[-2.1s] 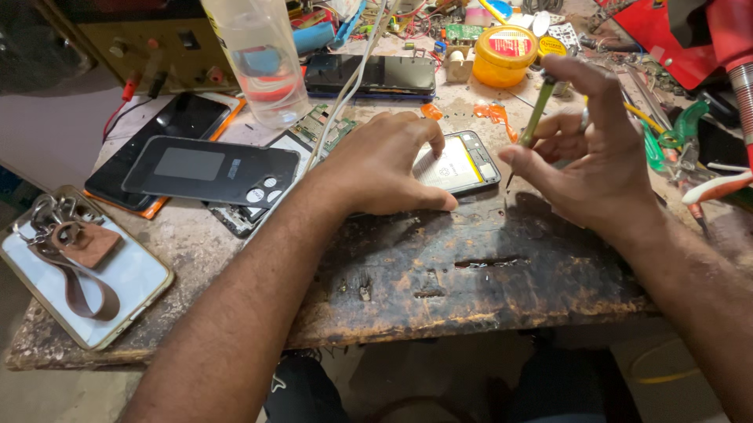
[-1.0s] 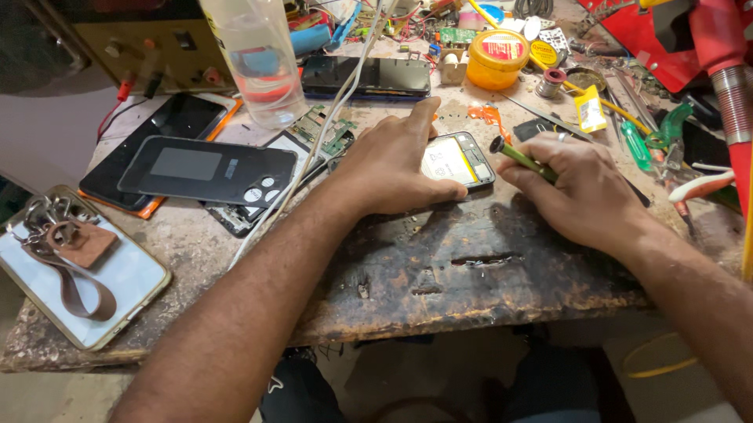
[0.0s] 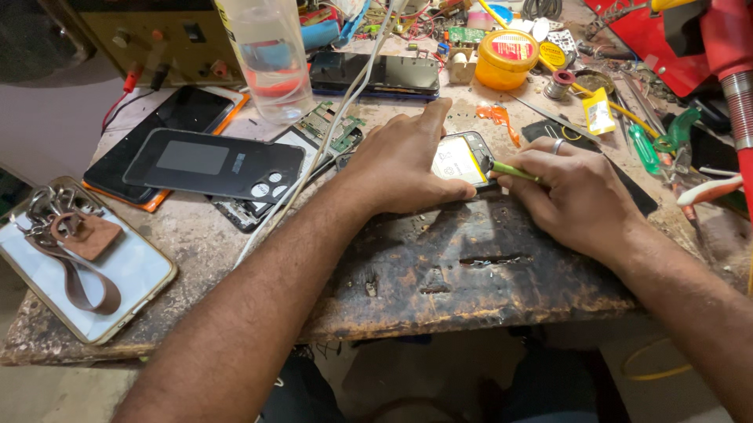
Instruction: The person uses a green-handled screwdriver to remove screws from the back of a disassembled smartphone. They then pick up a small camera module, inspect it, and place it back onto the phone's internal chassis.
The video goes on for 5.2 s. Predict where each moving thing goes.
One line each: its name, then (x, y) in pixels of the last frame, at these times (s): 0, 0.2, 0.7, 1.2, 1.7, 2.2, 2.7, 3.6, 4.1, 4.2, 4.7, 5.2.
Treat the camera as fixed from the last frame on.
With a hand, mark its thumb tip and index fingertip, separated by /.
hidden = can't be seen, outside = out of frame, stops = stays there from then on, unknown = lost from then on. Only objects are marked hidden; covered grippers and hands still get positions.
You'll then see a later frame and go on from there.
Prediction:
green-handled screwdriver: (526, 176) (536, 169) (540, 163) (527, 171) (529, 170) (521, 167) (519, 166) (523, 167) (532, 177) (532, 177) (529, 185) (522, 192)
left hand: (468, 197)/(442, 102) (468, 198)/(443, 106) (468, 199)/(462, 132) (467, 198)/(446, 129) (467, 198)/(448, 127) (468, 199)/(448, 130) (469, 200)/(450, 130) (472, 198)/(452, 126) (471, 200)/(455, 128) (471, 199)/(455, 129) (471, 201)/(463, 142) (469, 201)/(465, 154)
right hand: (505, 183)/(502, 168) (512, 177)/(504, 159) (513, 173)/(507, 162) (497, 179)/(496, 164) (503, 177)/(495, 166) (498, 176)/(501, 164) (499, 177)/(505, 168) (494, 177)/(506, 171) (514, 187)/(507, 173) (514, 187)/(509, 174) (513, 192)/(508, 175) (514, 198)/(503, 181)

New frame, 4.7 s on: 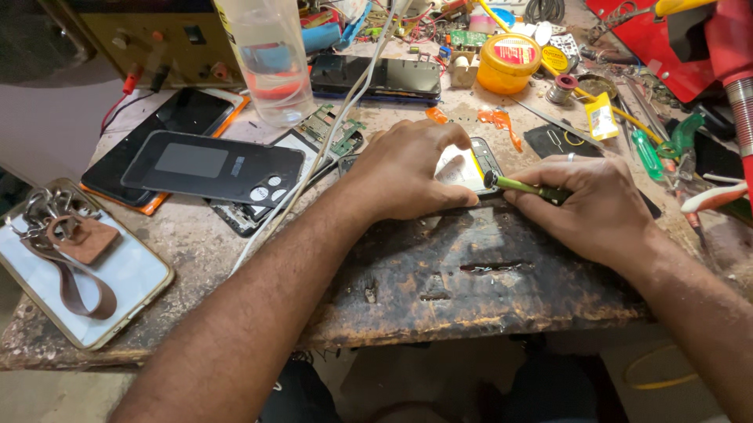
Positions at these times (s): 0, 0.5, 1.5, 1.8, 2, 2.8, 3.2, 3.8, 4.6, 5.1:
green-handled screwdriver: (531, 189) (524, 197) (570, 140) (562, 152) (554, 154) (551, 154) (552, 151) (527, 129) (531, 140) (532, 140)
left hand: (472, 205)/(464, 146) (470, 205)/(466, 158) (469, 205)/(497, 188) (470, 202)/(494, 190) (468, 202)/(493, 189) (471, 204)/(489, 179) (466, 204)/(486, 184) (468, 209)/(464, 183) (467, 204)/(449, 141) (480, 202)/(445, 137)
right hand: (514, 196)/(510, 180) (515, 203)/(505, 185) (552, 159)/(550, 141) (548, 168)/(625, 116) (537, 167)/(606, 126) (540, 170)/(604, 125) (542, 163)/(602, 121) (517, 144)/(564, 85) (523, 162)/(564, 98) (516, 161)/(560, 102)

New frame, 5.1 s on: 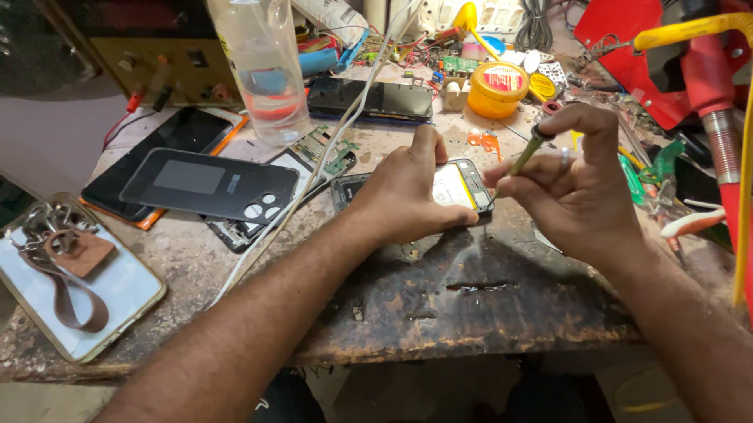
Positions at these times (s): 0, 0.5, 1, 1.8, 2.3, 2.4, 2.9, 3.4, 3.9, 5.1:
green-handled screwdriver: (520, 162) (524, 156) (517, 161) (505, 84) (501, 95) (501, 94) (517, 91) (494, 134) (517, 178) (521, 191)
opened smartphone with exposed white battery: (441, 192) (445, 192) (446, 191) (446, 192) (448, 193) (448, 193) (447, 194) (447, 195) (444, 193) (417, 197)
orange plastic film strip: (488, 142) (488, 142) (488, 142) (488, 142) (488, 142) (488, 142) (488, 142) (487, 171) (486, 201) (399, 96)
left hand: (471, 220)/(438, 157) (468, 218)/(437, 159) (473, 217)/(440, 163) (476, 226)/(448, 161) (476, 229)/(449, 157) (473, 230)/(448, 159) (470, 228)/(448, 158) (469, 234)/(448, 159) (461, 220)/(443, 155) (374, 89)/(367, 94)
right hand: (505, 182)/(546, 127) (506, 188)/(553, 124) (501, 192)/(541, 129) (484, 99)/(534, 52) (482, 114)/(525, 63) (483, 112)/(525, 62) (498, 111)/(543, 57) (473, 142)/(484, 128) (500, 194)/(495, 192) (497, 199)/(497, 195)

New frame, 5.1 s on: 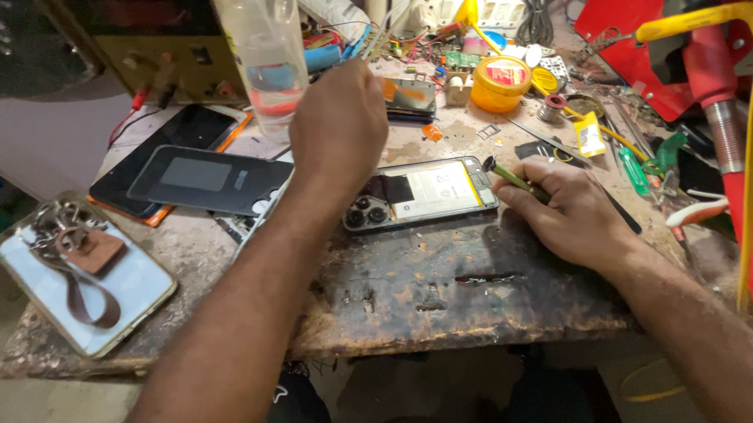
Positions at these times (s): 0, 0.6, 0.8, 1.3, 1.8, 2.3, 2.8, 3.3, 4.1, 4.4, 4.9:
green-handled screwdriver: (524, 186) (519, 195) (517, 199) (521, 188) (520, 192) (514, 200) (517, 193) (554, 144) (544, 155) (544, 153) (536, 155)
opened smartphone with exposed white battery: (421, 194) (421, 194) (421, 194) (439, 189) stops
orange plastic film strip: (402, 92) (411, 135) (403, 157) (380, 138) stops
left hand: (376, 85)/(369, 90) (399, 124)/(394, 121) (379, 125)/(386, 98) (468, 190)/(444, 172) (464, 222)/(449, 176) (464, 221)/(452, 166) stops
right hand: (500, 193)/(500, 190) (495, 203)/(494, 192) (495, 207)/(496, 197) (499, 195)/(492, 182) (495, 199)/(488, 186) (495, 209)/(492, 196) (495, 202)/(496, 192) (544, 161)/(533, 145) (535, 169)/(592, 123) (530, 168)/(588, 126) (533, 172)/(581, 125)

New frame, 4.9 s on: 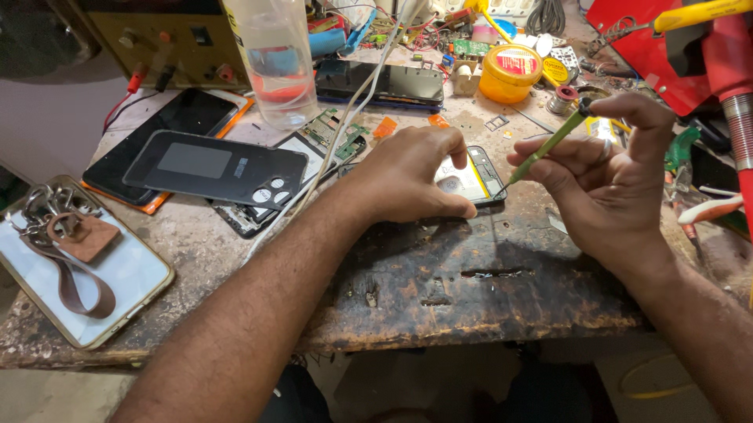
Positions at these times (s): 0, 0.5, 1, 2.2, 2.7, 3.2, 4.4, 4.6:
green-handled screwdriver: (545, 148) (529, 154) (534, 152) (509, 158) (508, 160) (503, 161) (507, 159) (535, 118)
left hand: (468, 214)/(458, 163) (485, 209)/(453, 147) (481, 214)/(453, 145) (473, 214)/(449, 154) stops
right hand: (540, 166)/(593, 117) (510, 169)/(566, 121) (509, 171)/(567, 117) (497, 190)/(537, 129) (492, 186)/(531, 123) (489, 187)/(533, 128) (498, 184)/(537, 124) (511, 139)/(567, 77)

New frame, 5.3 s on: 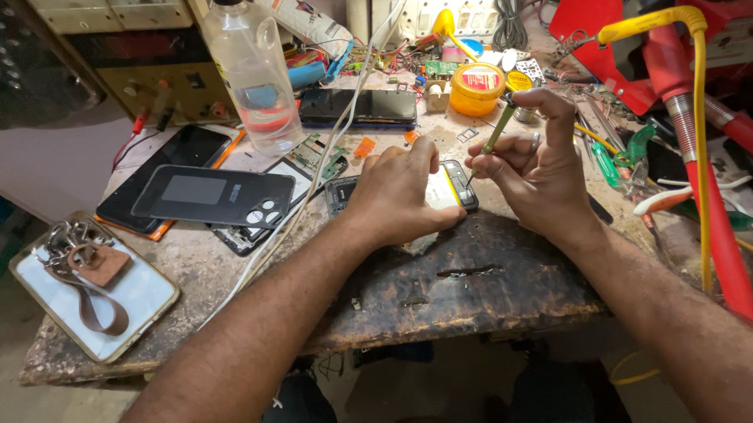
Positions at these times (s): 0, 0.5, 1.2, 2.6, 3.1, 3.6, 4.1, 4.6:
green-handled screwdriver: (493, 139) (490, 141) (481, 143) (481, 132) (489, 113) (483, 117) (477, 116) (469, 118)
right hand: (480, 159)/(512, 105) (478, 165)/(510, 112) (474, 169)/(500, 107) (470, 152)/(498, 92) (474, 134)/(512, 73) (462, 143)/(502, 85) (459, 143)/(494, 86) (457, 138)/(485, 80)

